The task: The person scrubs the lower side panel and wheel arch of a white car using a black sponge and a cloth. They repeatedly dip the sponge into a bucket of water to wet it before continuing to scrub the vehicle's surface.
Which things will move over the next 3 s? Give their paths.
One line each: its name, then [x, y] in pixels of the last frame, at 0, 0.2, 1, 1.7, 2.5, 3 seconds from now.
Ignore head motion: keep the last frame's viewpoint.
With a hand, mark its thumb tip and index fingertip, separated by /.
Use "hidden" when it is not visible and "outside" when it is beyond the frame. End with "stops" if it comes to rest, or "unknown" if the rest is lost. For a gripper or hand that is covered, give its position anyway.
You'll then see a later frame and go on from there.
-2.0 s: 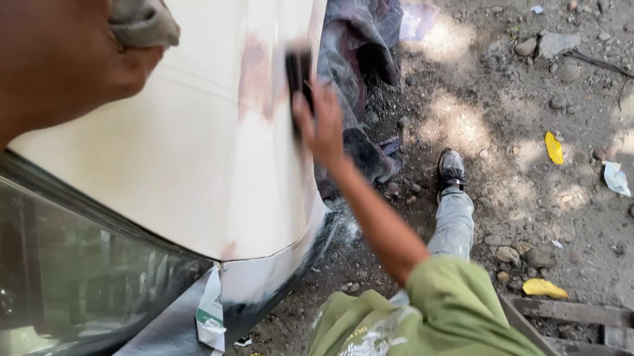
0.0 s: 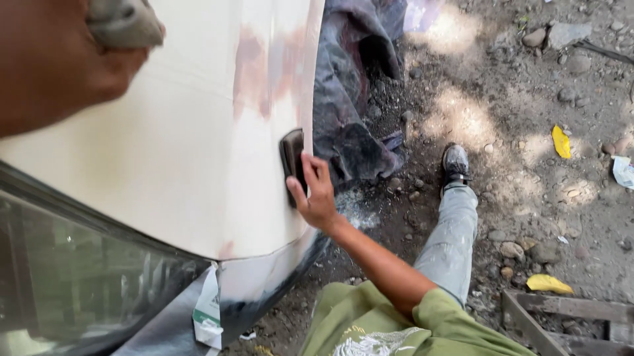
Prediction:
black sponge block: [293, 166] [306, 41] [292, 140] [295, 111] [302, 46] [302, 48]
crumpled grey cloth: hidden hidden hidden [152, 75] [137, 60] [136, 59]
right hand: [291, 160]/[301, 133] [301, 53]/[311, 31] [290, 147]/[299, 122] [294, 112]/[305, 81] [296, 66]/[311, 37] [296, 76]/[306, 50]

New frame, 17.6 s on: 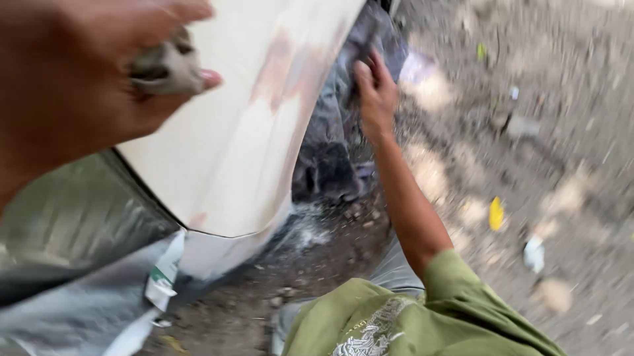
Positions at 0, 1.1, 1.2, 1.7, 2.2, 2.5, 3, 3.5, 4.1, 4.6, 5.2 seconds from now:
black sponge block: [367, 61] [503, 97] [510, 56] outside outside [456, 46] [385, 66] [444, 0] [419, 27] [433, 48] [336, 101]
crumpled grey cloth: [165, 67] hidden hidden hidden hidden [459, 2] outside outside outside outside [355, 4]
left hand: [168, 96]/[141, 22] [508, 90]/[445, 100] [521, 42]/[467, 57] [382, 1]/[357, 70] outside [431, 42]/[415, 61] [369, 63]/[352, 128] outside/[376, 29] [431, 4]/[355, 73] [428, 22]/[391, 63] [335, 101]/[331, 127]
right hand: [361, 66]/[373, 48] [493, 68]/[461, 107] [506, 23]/[475, 60] outside outside [505, 15]/[438, 19] outside outside outside outside [346, 49]/[358, 22]

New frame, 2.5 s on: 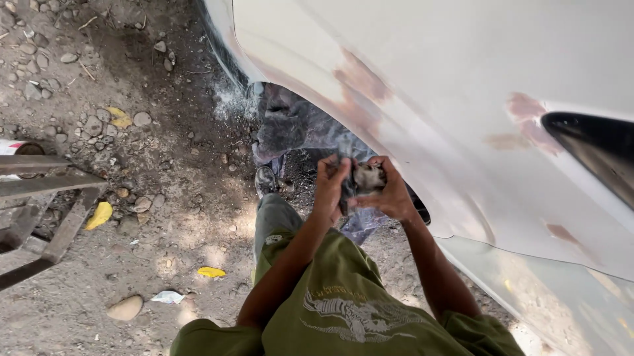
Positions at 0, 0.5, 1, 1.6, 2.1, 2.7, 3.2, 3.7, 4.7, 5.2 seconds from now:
black sponge block: [344, 184] [346, 134] [378, 183] [366, 166] [350, 178] [331, 90] [301, 73] [321, 84] [276, 64] [311, 75]
crumpled grey cloth: [369, 176] [428, 146] [434, 157] [427, 153] [425, 140] [371, 56] [363, 64] [361, 61] [362, 66] [364, 66]
left hand: [350, 162]/[343, 158] [350, 115]/[306, 99] [401, 186]/[373, 131] [379, 177]/[347, 110] [368, 173]/[349, 145] [329, 84]/[312, 86] [295, 62]/[281, 77] [309, 70]/[288, 76] [266, 54]/[257, 65] [295, 65]/[280, 70]
right hand: [350, 202]/[363, 164] [404, 144]/[419, 139] [409, 151]/[432, 148] [405, 148]/[424, 143] [406, 129]/[419, 123] [347, 48]/[359, 54] [338, 54]/[349, 60] [335, 43]/[344, 51] [335, 46]/[346, 56] [338, 49]/[349, 58]

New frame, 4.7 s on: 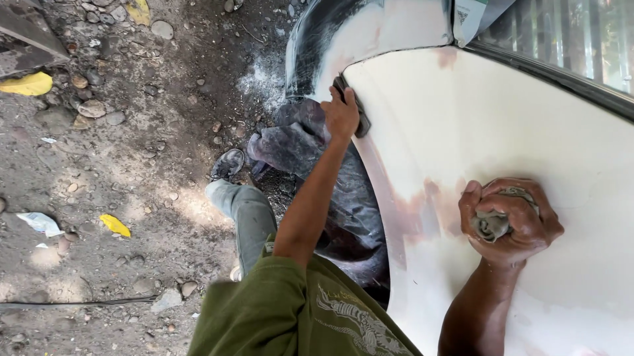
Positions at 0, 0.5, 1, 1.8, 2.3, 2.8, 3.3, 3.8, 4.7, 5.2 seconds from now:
black sponge block: [352, 106] [380, 144] [346, 92] [373, 132] [364, 129] [351, 110] [380, 152] [361, 137] [349, 108] [380, 145]
left hand: [354, 93]/[333, 91] [376, 127]/[354, 115] [348, 76]/[330, 70] [365, 113]/[345, 108] [366, 117]/[345, 108] [351, 94]/[331, 91] [375, 136]/[353, 123] [365, 124]/[343, 113] [353, 102]/[333, 95] [386, 138]/[361, 120]

